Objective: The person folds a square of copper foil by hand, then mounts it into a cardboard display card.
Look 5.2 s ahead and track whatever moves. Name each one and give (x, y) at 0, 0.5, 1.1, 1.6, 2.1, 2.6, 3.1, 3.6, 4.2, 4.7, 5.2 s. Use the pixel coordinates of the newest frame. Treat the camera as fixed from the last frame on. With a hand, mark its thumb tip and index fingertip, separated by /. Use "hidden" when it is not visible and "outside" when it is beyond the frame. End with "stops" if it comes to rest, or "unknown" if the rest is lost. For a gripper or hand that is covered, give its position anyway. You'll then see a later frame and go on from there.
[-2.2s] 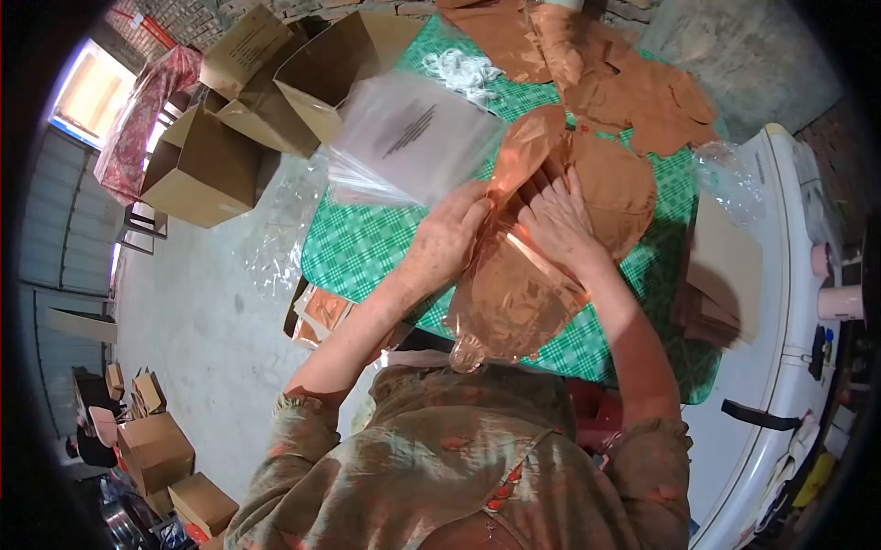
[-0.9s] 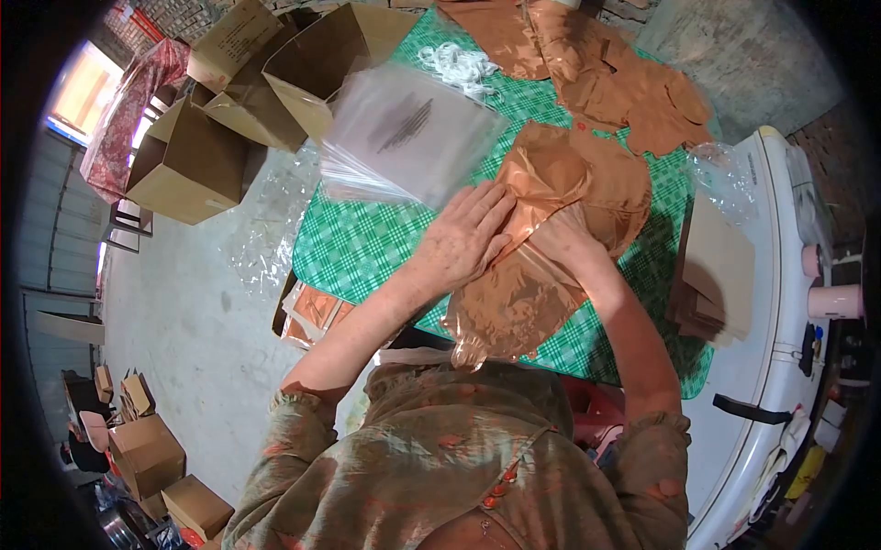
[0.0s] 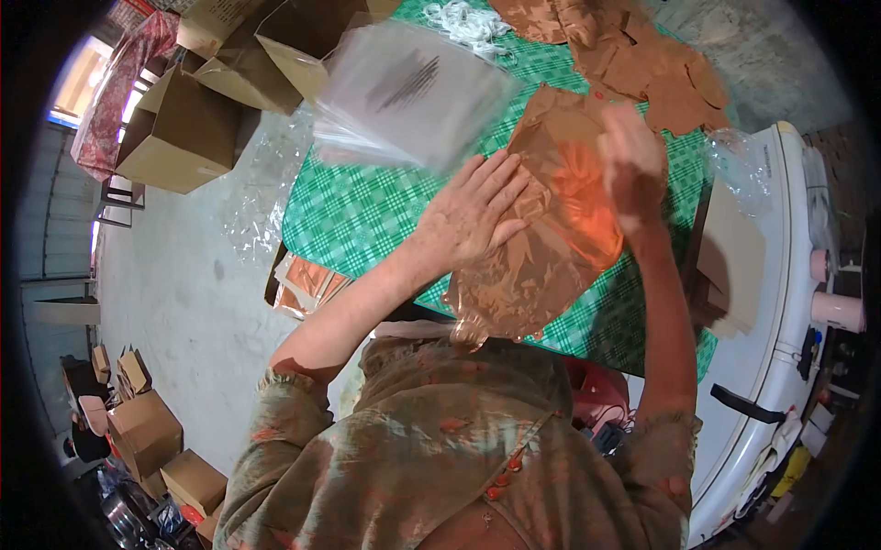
copper foil sheet: (544, 217) (540, 230) (547, 226) (554, 216) (561, 211) (562, 214) (556, 213) (555, 215) (539, 219) (541, 214) (536, 209)
left hand: (522, 224)/(524, 171) (519, 224)/(529, 177) (500, 302)/(520, 243) (548, 229)/(560, 166) (546, 231)/(562, 181) (565, 216)/(579, 157) (566, 174)/(572, 127) (568, 179)/(571, 134) (560, 179)/(571, 133) (554, 181)/(557, 136) (555, 181)/(573, 138)
right hand: (599, 142)/(596, 115) (536, 162)/(520, 126) (532, 164)/(521, 124) (533, 164)/(520, 123) (603, 141)/(610, 109) (569, 178)/(569, 141) (574, 170)/(577, 135) (649, 167)/(662, 171) (630, 117)/(620, 122) (609, 203)/(622, 168) (585, 192)/(601, 154)

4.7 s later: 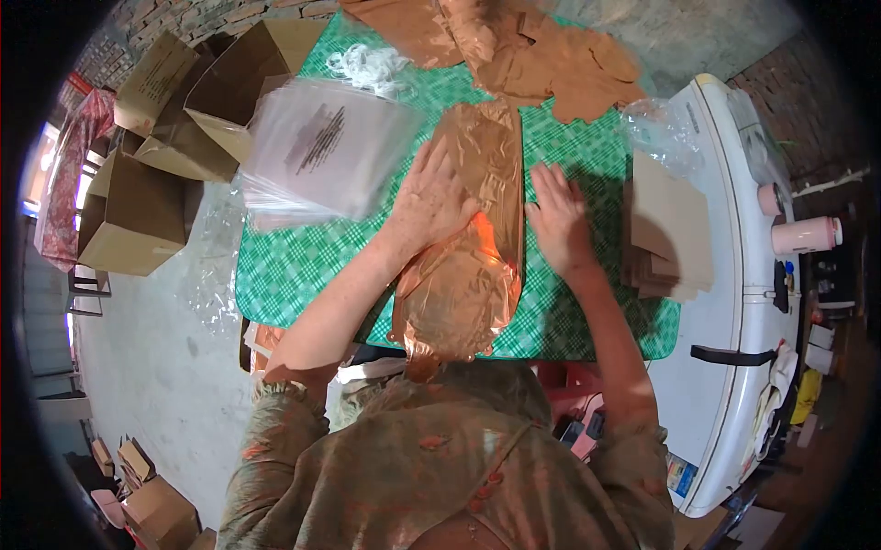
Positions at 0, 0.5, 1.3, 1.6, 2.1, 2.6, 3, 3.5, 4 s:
left hand: (472, 200)/(466, 156) (472, 199)/(481, 154) (480, 197)/(482, 150) (472, 202)/(474, 151) (463, 204)/(463, 161) (471, 206)/(469, 160) (475, 207)/(471, 153) (462, 196)/(465, 142) (473, 157)/(471, 103)
right hand: (530, 206)/(535, 169) (504, 202)/(511, 161) (499, 174)/(516, 135) (494, 176)/(509, 137) (492, 177)/(508, 139) (492, 176)/(505, 136) (464, 173)/(479, 133) (468, 170)/(482, 138) (456, 188)/(472, 142)

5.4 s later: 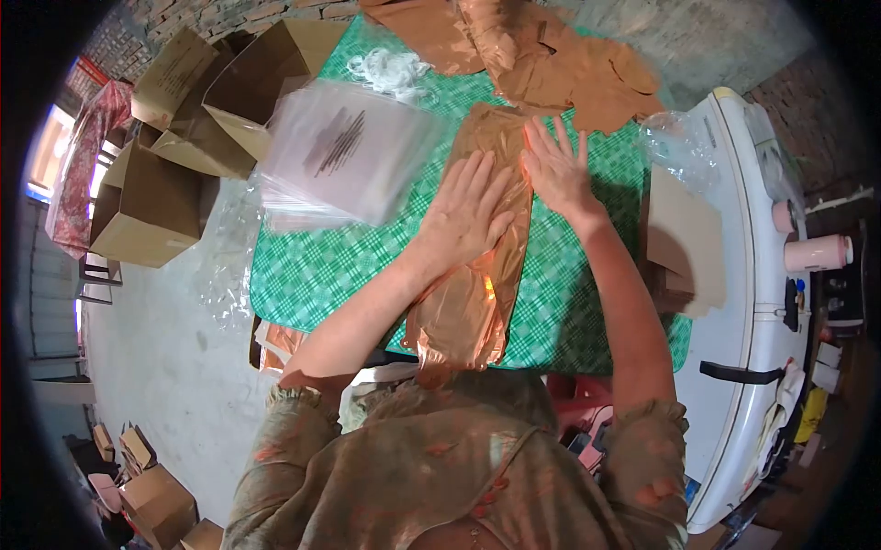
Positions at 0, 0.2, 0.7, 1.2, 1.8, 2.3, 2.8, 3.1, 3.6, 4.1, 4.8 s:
left hand: (509, 216)/(503, 169) (510, 212)/(507, 163) (508, 205)/(507, 163) (502, 208)/(505, 167) (495, 190)/(491, 146) (501, 197)/(501, 149) (498, 202)/(496, 154) (495, 196)/(485, 141) (499, 202)/(485, 146) (498, 203)/(488, 146) (508, 245)/(523, 215)
right hand: (524, 157)/(531, 124) (526, 170)/(529, 136) (505, 212)/(512, 175) (506, 215)/(509, 181) (499, 195)/(499, 162) (502, 195)/(505, 165) (505, 198)/(508, 162) (499, 162)/(481, 136) (495, 161)/(478, 145) (503, 165)/(484, 156) (501, 165)/(473, 153)

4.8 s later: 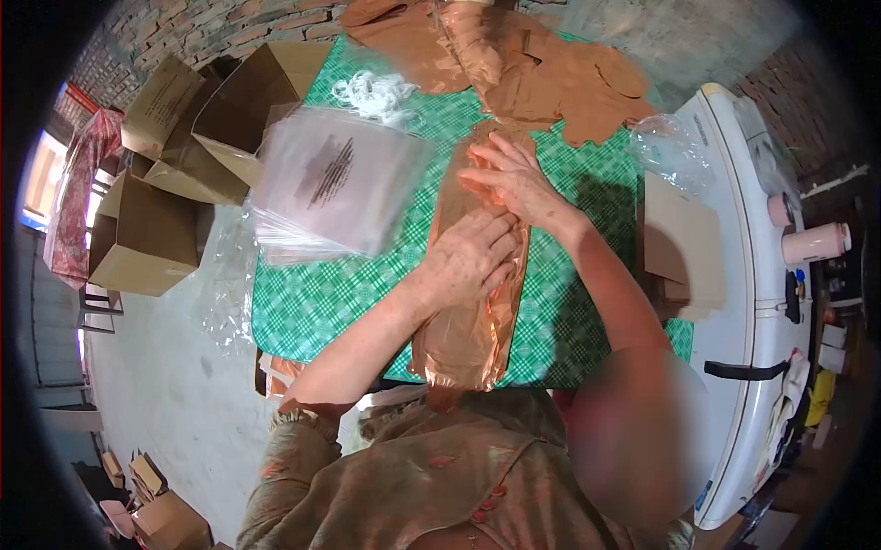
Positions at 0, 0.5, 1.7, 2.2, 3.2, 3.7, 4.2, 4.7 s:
copper foil sheet: (476, 256) (475, 258) (476, 257) (473, 265) (474, 276) stops
left hand: (505, 267)/(518, 237) (500, 264)/(508, 221) (500, 266)/(504, 227) (499, 262)/(507, 222) (499, 245)/(516, 214) (499, 245)/(516, 214) (503, 242)/(517, 209) (502, 241)/(511, 206)
right hand: (493, 185)/(464, 175) (497, 182)/(463, 164) (522, 178)/(530, 143) (515, 327)/(519, 280) (502, 362)/(504, 310) (523, 394)/(521, 366) (506, 384)/(511, 339) (503, 388)/(501, 345)

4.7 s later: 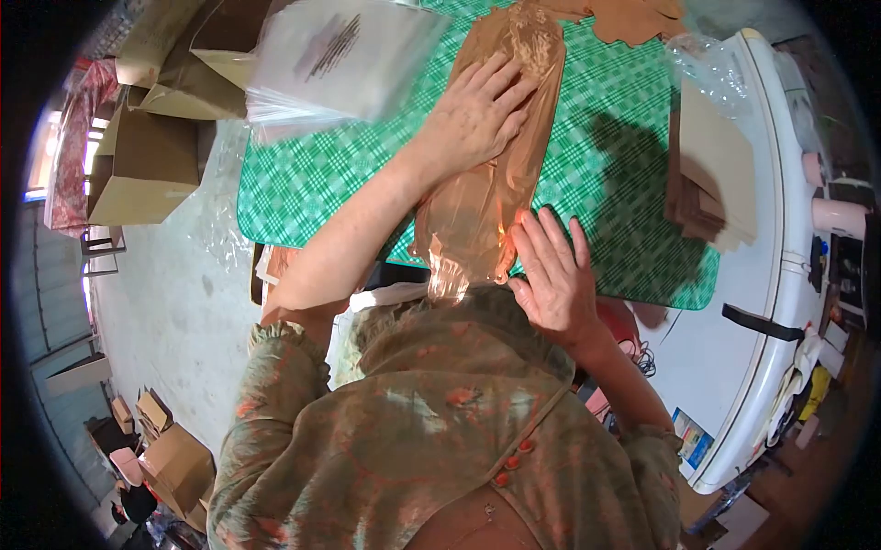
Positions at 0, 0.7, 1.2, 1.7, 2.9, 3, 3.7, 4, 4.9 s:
copper foil sheet: (490, 147) (499, 134) (496, 135) (496, 128) (488, 132) (486, 135) (483, 142) (485, 148) (483, 151)
left hand: (522, 113)/(535, 78) (514, 195)/(540, 156) (494, 276)/(521, 219) (496, 274)/(517, 222) (496, 277)/(522, 222) (496, 277)/(521, 222) (493, 276)/(524, 221) (493, 268)/(525, 206) (405, 288)/(430, 209)
right hand: (514, 284)/(516, 229) (508, 290)/(511, 235) (508, 286)/(513, 242) (508, 234)/(521, 170) (492, 108)/(483, 64) (488, 112)/(476, 70) (537, 120)/(538, 65) (521, 296)/(515, 252) (487, 275)/(483, 247)

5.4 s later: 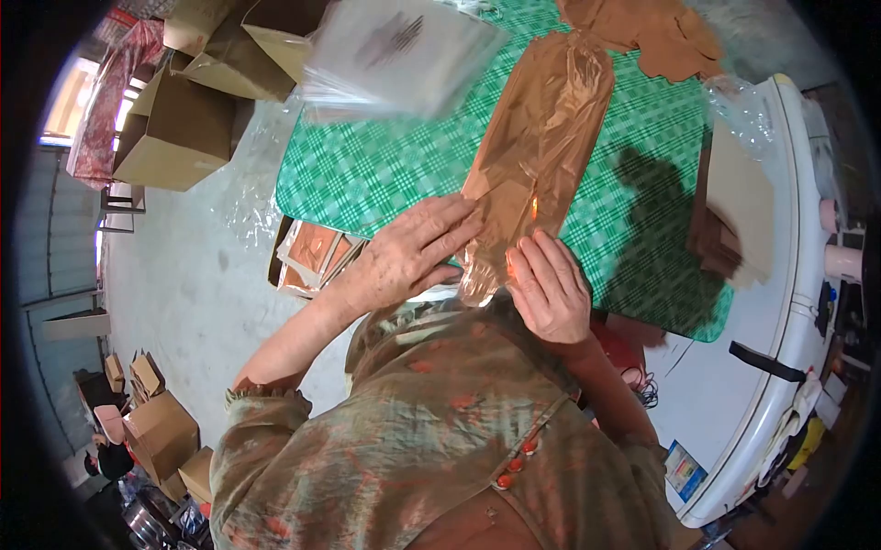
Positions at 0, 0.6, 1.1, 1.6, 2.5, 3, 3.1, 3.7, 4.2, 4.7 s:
copper foil sheet: (534, 162) (531, 177) (530, 199) (534, 222) (531, 221) (529, 217) (529, 218) (540, 194) (549, 136) (544, 136)
left hand: (453, 276)/(480, 221) (453, 280)/(484, 254) (466, 295)/(487, 281) (472, 332)/(499, 310) (472, 279)/(527, 221) (481, 263)/(540, 221) (476, 268)/(536, 220) (481, 224)/(540, 189) (515, 151)/(509, 157) (484, 145)/(480, 106)
right hand: (515, 281)/(516, 251) (527, 287)/(524, 265) (538, 312)/(543, 279) (562, 273)/(552, 236) (558, 260)/(551, 218) (548, 266)/(539, 231) (546, 266)/(539, 230) (581, 216)/(571, 200) (577, 163)/(574, 189) (576, 164)/(566, 180)

